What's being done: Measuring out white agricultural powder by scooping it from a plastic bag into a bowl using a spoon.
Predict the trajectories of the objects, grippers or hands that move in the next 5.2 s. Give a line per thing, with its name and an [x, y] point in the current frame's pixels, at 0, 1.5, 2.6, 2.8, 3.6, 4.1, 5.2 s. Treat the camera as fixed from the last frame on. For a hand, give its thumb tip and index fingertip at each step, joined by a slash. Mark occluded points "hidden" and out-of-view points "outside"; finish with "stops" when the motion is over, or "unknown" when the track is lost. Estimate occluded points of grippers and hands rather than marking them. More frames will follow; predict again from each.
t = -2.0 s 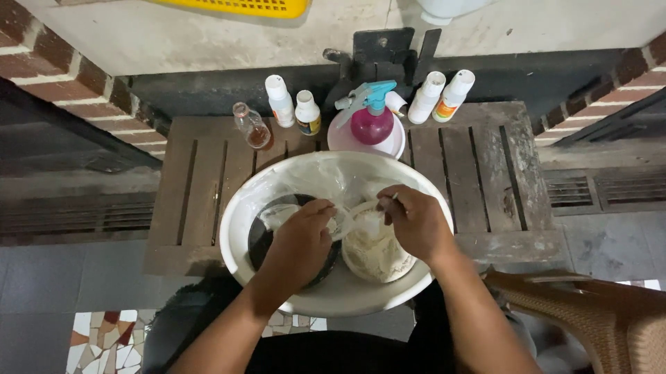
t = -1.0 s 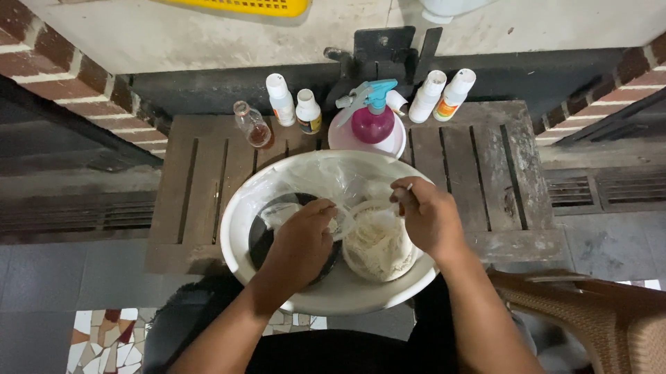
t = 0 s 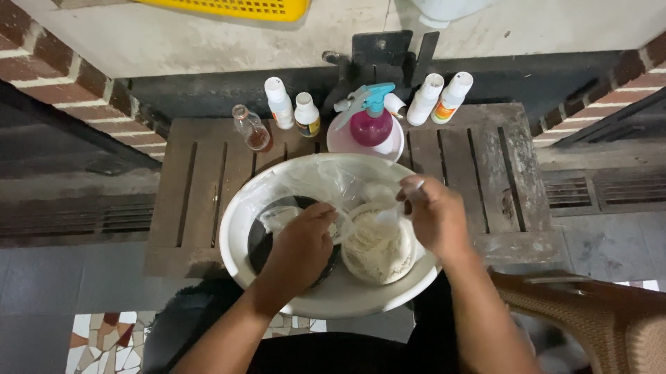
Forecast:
white plastic spoon: [395, 209] [379, 214] [385, 208] [386, 209] [401, 203] [359, 222] [387, 205]
right hand: [406, 185]/[396, 182] [391, 202]/[385, 204] [397, 190]/[390, 188] [398, 192]/[389, 188] [434, 176]/[421, 177] [371, 217]/[366, 215] [404, 187]/[395, 183]

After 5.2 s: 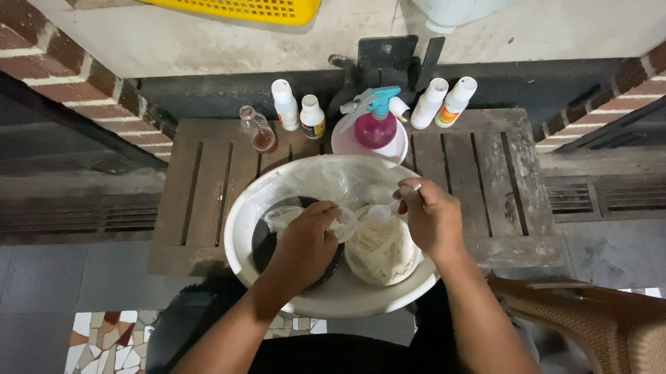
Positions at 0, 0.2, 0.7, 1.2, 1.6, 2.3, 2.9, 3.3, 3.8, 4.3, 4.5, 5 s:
white plastic spoon: [391, 207] [391, 207] [391, 209] [392, 208] [407, 204] [361, 227] [381, 214] [393, 207] [404, 204] [406, 209] [406, 210] [398, 213]
right hand: [408, 188]/[399, 185] [408, 188]/[399, 187] [403, 191]/[396, 187] [408, 189]/[399, 185] [435, 179]/[424, 177] [381, 227]/[362, 220] [390, 195]/[385, 194] [408, 192]/[399, 191] [419, 184]/[411, 191] [412, 187]/[407, 192] [406, 188]/[406, 198] [402, 194]/[400, 199]

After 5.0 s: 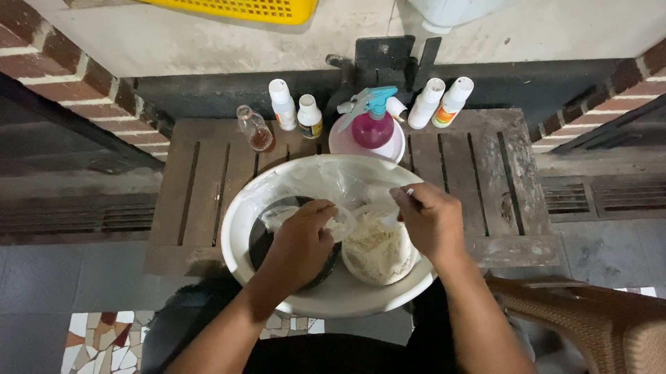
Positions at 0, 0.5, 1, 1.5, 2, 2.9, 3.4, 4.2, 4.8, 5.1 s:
white plastic spoon: [395, 213] [393, 213] [394, 210] [383, 215] [381, 215] [384, 215] [383, 215] [396, 209] stops
right hand: [399, 194]/[397, 198] [401, 195]/[398, 194] [404, 193]/[394, 192] [394, 200]/[387, 196] [391, 201]/[385, 199] [396, 197]/[392, 197] [394, 196]/[390, 198] [405, 191]/[396, 196] [412, 185]/[404, 190] [404, 192]/[398, 194]

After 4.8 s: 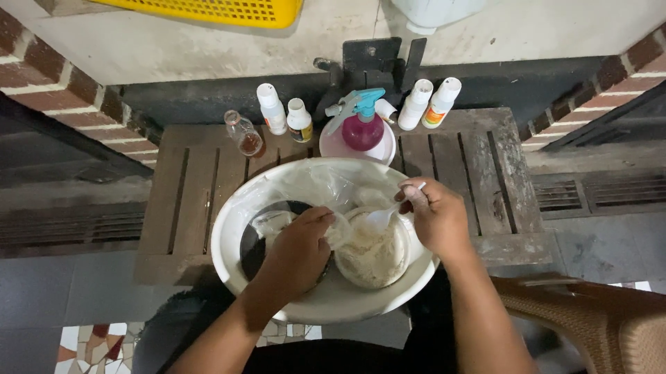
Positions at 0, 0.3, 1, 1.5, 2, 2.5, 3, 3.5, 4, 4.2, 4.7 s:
white plastic spoon: [393, 209] [392, 210] [401, 204] [345, 233] [383, 215] [376, 215] [390, 212] stops
right hand: [403, 186]/[396, 191] [395, 193]/[389, 195] [439, 179]/[424, 180] [353, 230]/[342, 234] [389, 199]/[383, 199] [386, 200]/[379, 198] [398, 191]/[389, 199] stops

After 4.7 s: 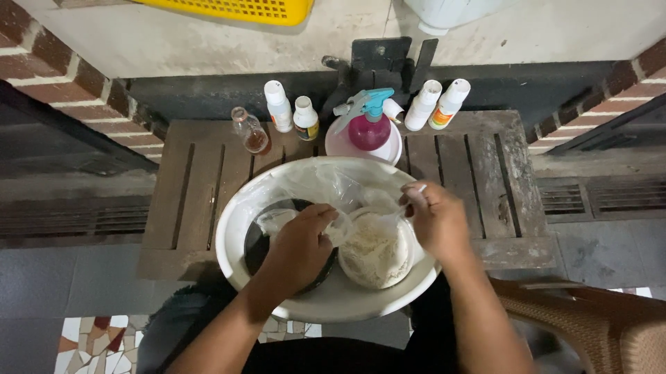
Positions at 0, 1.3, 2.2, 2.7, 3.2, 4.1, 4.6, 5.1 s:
white plastic spoon: [400, 212] [358, 231] [377, 214] [392, 207] [403, 213] [416, 210] stops
small clear plastic bag: [338, 228] [343, 230] [334, 223] [337, 223] [344, 231] [312, 209] [333, 226] [346, 225]
left hand: [325, 236]/[334, 213] [336, 238]/[344, 216] [320, 233]/[328, 208] [322, 232]/[331, 208] [323, 230]/[335, 219] [313, 199]/[322, 198] [332, 222]/[325, 217] [328, 227]/[328, 220]
right hand: [406, 192]/[399, 198] [366, 222]/[361, 230] [376, 203]/[372, 208] [406, 189]/[399, 193] [411, 201]/[429, 192] [358, 227]/[368, 233] [338, 241]/[337, 235] [363, 222]/[364, 217]

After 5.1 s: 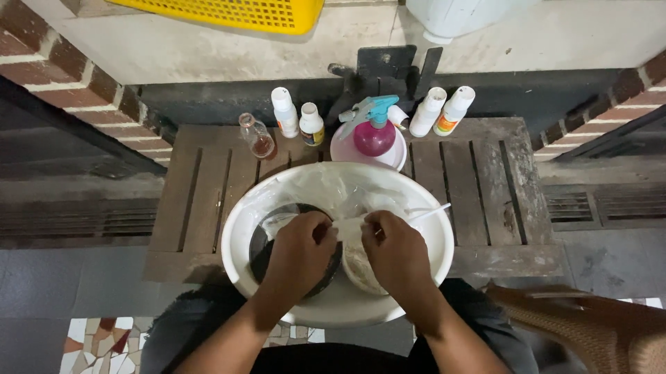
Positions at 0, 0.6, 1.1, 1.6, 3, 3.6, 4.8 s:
left hand: [331, 232]/[331, 224] [329, 237]/[325, 237] [336, 225]/[336, 223] [338, 234]/[322, 219] [349, 249]/[340, 252] [336, 248]/[330, 255] [334, 236]/[332, 238]
right hand: [366, 228]/[368, 223] [363, 233]/[367, 228] [366, 222]/[363, 218] [351, 235]/[355, 221] [361, 247]/[356, 228] [367, 243]/[365, 224] [359, 238]/[350, 232]

